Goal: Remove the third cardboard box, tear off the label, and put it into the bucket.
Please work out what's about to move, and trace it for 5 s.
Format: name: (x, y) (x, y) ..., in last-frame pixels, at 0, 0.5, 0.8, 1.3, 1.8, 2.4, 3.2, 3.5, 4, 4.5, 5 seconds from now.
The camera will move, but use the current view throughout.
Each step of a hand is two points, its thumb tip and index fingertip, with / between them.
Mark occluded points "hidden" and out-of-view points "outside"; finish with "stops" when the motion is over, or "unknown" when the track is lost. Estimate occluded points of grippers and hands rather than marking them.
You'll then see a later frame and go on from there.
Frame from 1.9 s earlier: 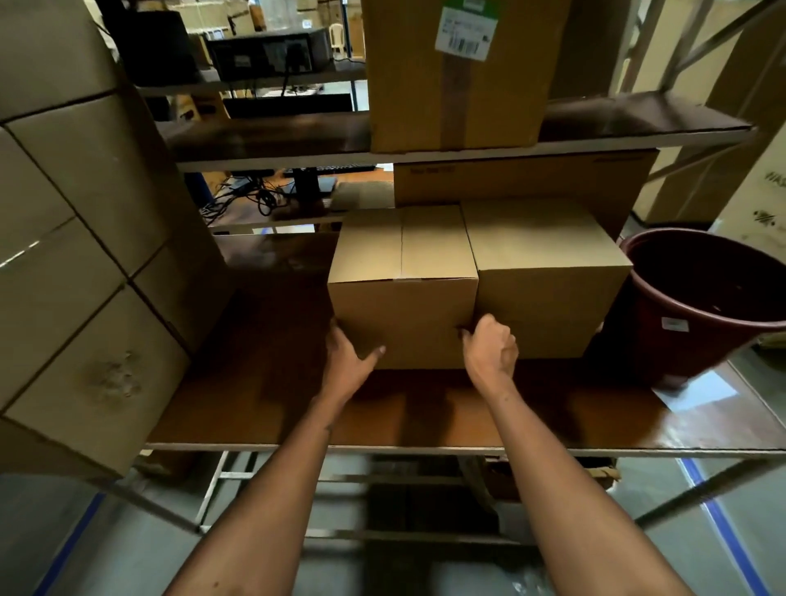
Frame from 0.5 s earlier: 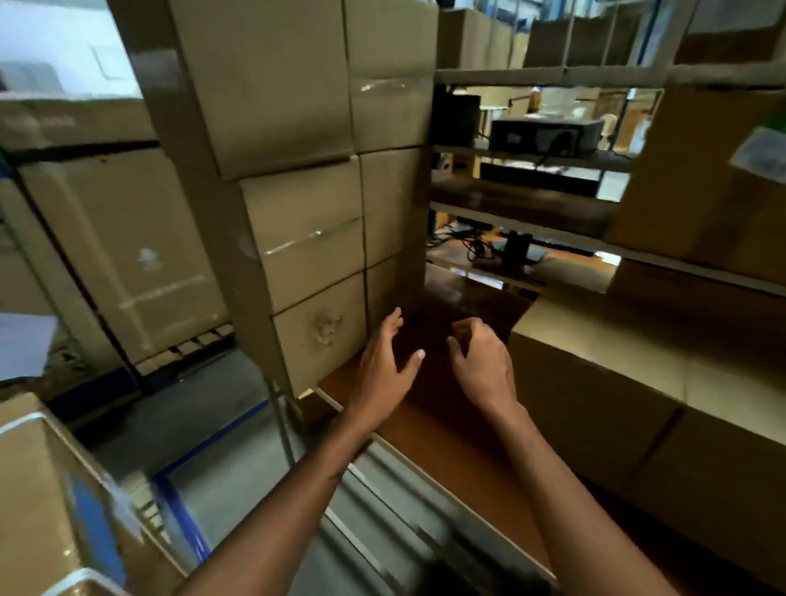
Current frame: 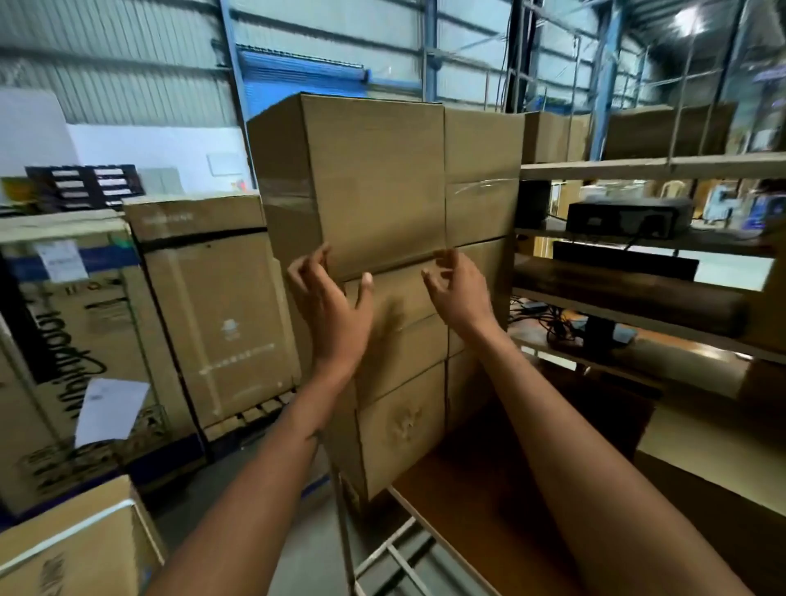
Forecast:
cardboard box: (356, 184) (358, 186) (361, 184) (368, 197) (487, 274) (706, 496) outside outside outside outside outside
left hand: (364, 275)/(327, 248) (357, 248)/(296, 230) (350, 246)/(301, 227) (337, 306)/(296, 281) (426, 415)/(365, 373) (559, 593)/(500, 496) outside outside outside outside outside
right hand: (422, 266)/(435, 252) (412, 221)/(443, 211) (401, 233)/(439, 206) (410, 271)/(471, 217) (519, 401)/(618, 358) outside outside outside outside outside outside

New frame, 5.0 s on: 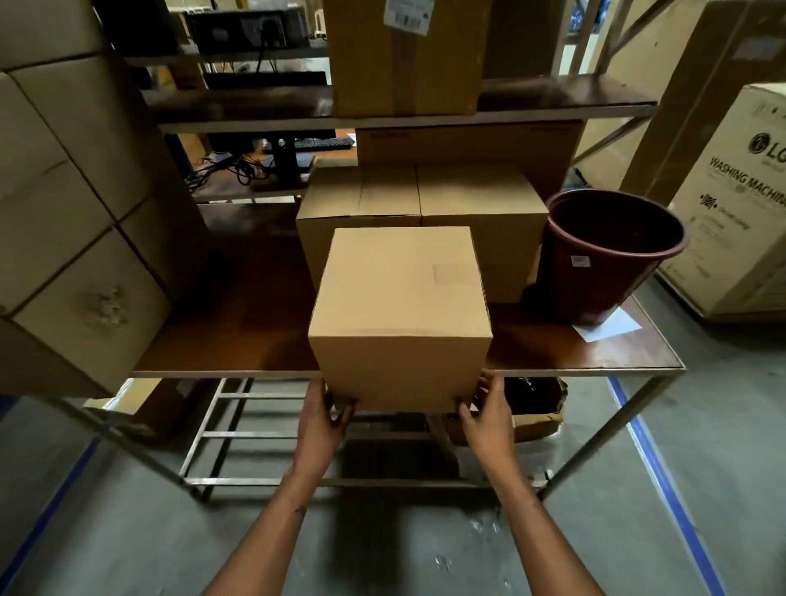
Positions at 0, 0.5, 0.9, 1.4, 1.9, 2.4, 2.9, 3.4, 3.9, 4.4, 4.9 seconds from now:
cardboard box: (400, 322) (401, 313) (396, 304) (411, 300) (390, 314) (390, 314) (392, 304) (410, 321) (421, 336) (403, 321) (405, 314)
left hand: (358, 402)/(340, 363) (377, 353)/(308, 301) (364, 352)/(313, 311) (358, 367)/(317, 353) (352, 383)/(333, 357) (323, 280)/(306, 273) (333, 304)/(306, 282) (352, 380)/(314, 338) (360, 421)/(315, 375) (366, 412)/(335, 372) (355, 387)/(338, 355)
right hand: (457, 401)/(476, 366) (449, 372)/(480, 340) (440, 354)/(484, 314) (410, 333)/(425, 267) (387, 343)/(379, 301) (455, 290)/(473, 269) (454, 305)/(484, 279) (463, 372)/(503, 344) (476, 409)/(510, 385) (458, 403)/(481, 381) (462, 393)/(481, 375)

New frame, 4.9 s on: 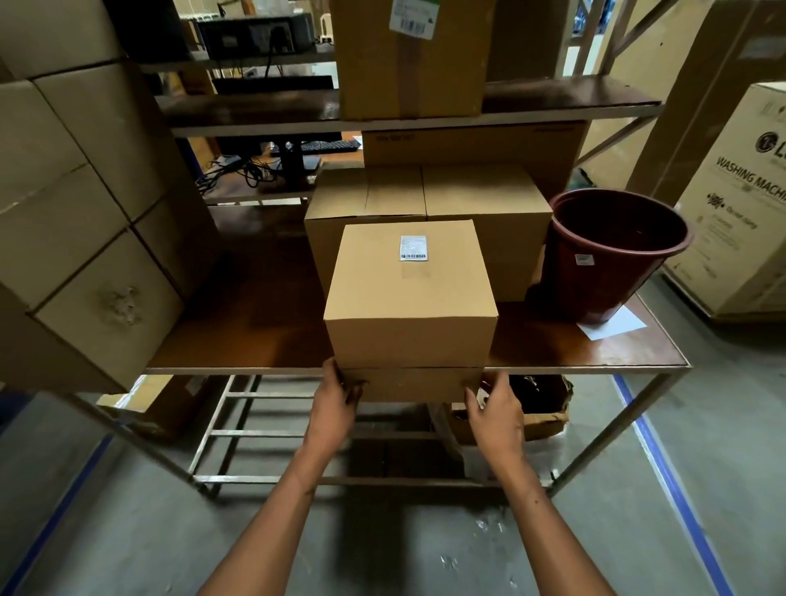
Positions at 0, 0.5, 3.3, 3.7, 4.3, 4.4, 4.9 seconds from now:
small white barcode label: (414, 248) (414, 248) (436, 212) (534, 184) (621, 196) (620, 197) (623, 214)
left hand: (362, 383)/(345, 352) (391, 283)/(372, 252) (429, 210)/(425, 217) (523, 189)/(517, 191) (598, 190)/(590, 201) (603, 200)/(593, 211) (600, 211)/(588, 215)
right hand: (466, 389)/(485, 371) (478, 289)/(485, 265) (449, 214)/(449, 216) (544, 200)/(544, 202) (617, 197)/(626, 194) (613, 200)/(629, 196) (622, 212)/(628, 215)

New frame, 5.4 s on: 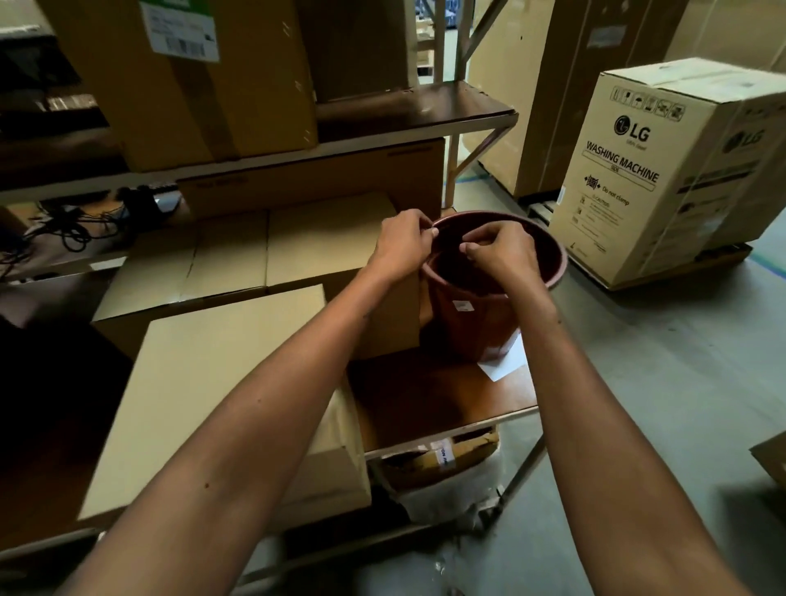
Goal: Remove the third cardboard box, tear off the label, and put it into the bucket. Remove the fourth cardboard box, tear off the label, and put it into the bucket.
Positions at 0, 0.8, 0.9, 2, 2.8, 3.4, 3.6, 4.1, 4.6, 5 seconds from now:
cardboard box: (233, 412) (262, 407) (271, 404) (351, 194) (362, 180) (349, 176) stops
left hand: (433, 223)/(427, 219) (132, 520)/(109, 425) (156, 531)/(83, 439) (228, 237)/(143, 153) (267, 212)/(197, 161) (126, 340)/(81, 305) outside outside outside outside
right hand: (464, 241)/(466, 234) (242, 495)/(330, 384) (262, 503)/(336, 402) (384, 203)/(436, 143) (375, 247)/(417, 168) (188, 293)/(176, 253) (22, 323)/(5, 274) outside outside outside

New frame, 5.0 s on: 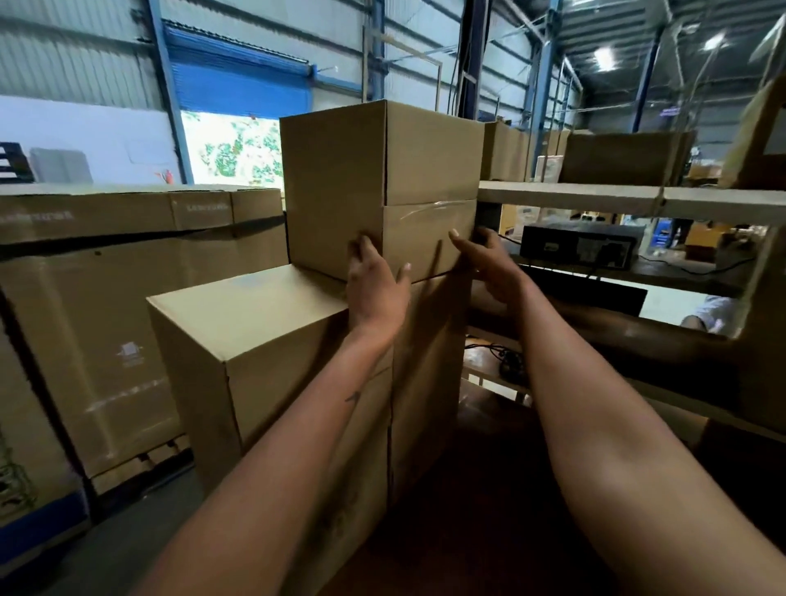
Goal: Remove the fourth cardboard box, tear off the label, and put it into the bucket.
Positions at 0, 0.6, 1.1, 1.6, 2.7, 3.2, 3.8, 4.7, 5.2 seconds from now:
cardboard box: (383, 194) (421, 194) (533, 283) outside outside outside outside outside outside
left hand: (404, 258)/(358, 230) (396, 276)/(325, 237) (434, 419)/(347, 345) outside outside outside outside outside outside
right hand: (446, 233)/(472, 226) (463, 279)/(508, 239) (608, 405)/(677, 375) outside unknown

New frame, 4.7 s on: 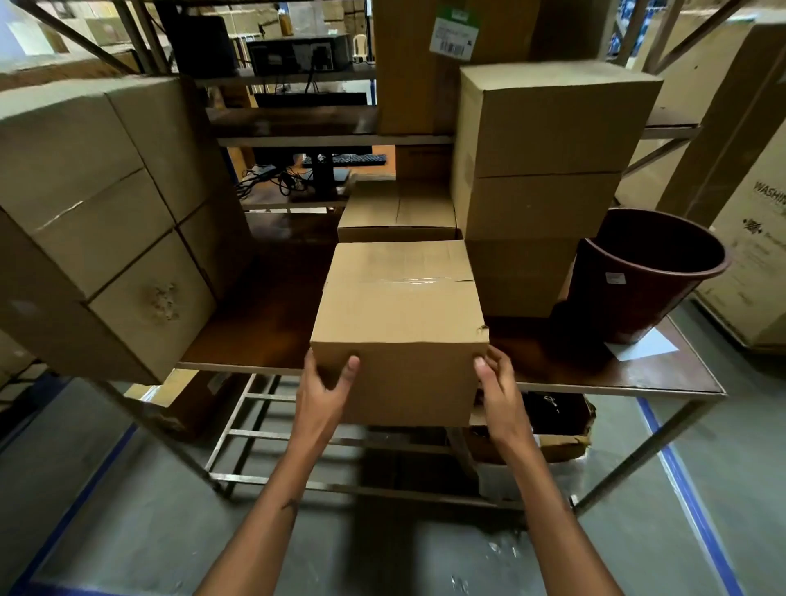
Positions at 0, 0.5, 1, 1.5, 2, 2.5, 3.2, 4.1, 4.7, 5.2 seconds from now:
cardboard box: (400, 334) (394, 324) (403, 321) (393, 327) (401, 305) (392, 335) (402, 328) stops
small white barcode label: hidden hidden hidden hidden hidden (411, 271) (411, 271) (415, 269) (415, 263) (417, 246)
left hand: (359, 356)/(322, 334) (344, 351)/(317, 321) (335, 380)/(329, 364) (332, 326)/(300, 306) (343, 347)/(328, 333) (347, 423)/(325, 392) (370, 353)/(306, 326) (405, 262)/(398, 274) (413, 250)/(399, 255) (411, 249)/(409, 251)
right hand: (480, 352)/(484, 341) (439, 357)/(479, 311) (395, 357)/(377, 315) (463, 329)/(490, 308) (462, 346)/(490, 327) (449, 420)/(467, 397) (465, 354)/(491, 327) (423, 270)/(432, 270) (431, 256)/(437, 255) (425, 245)/(427, 257)

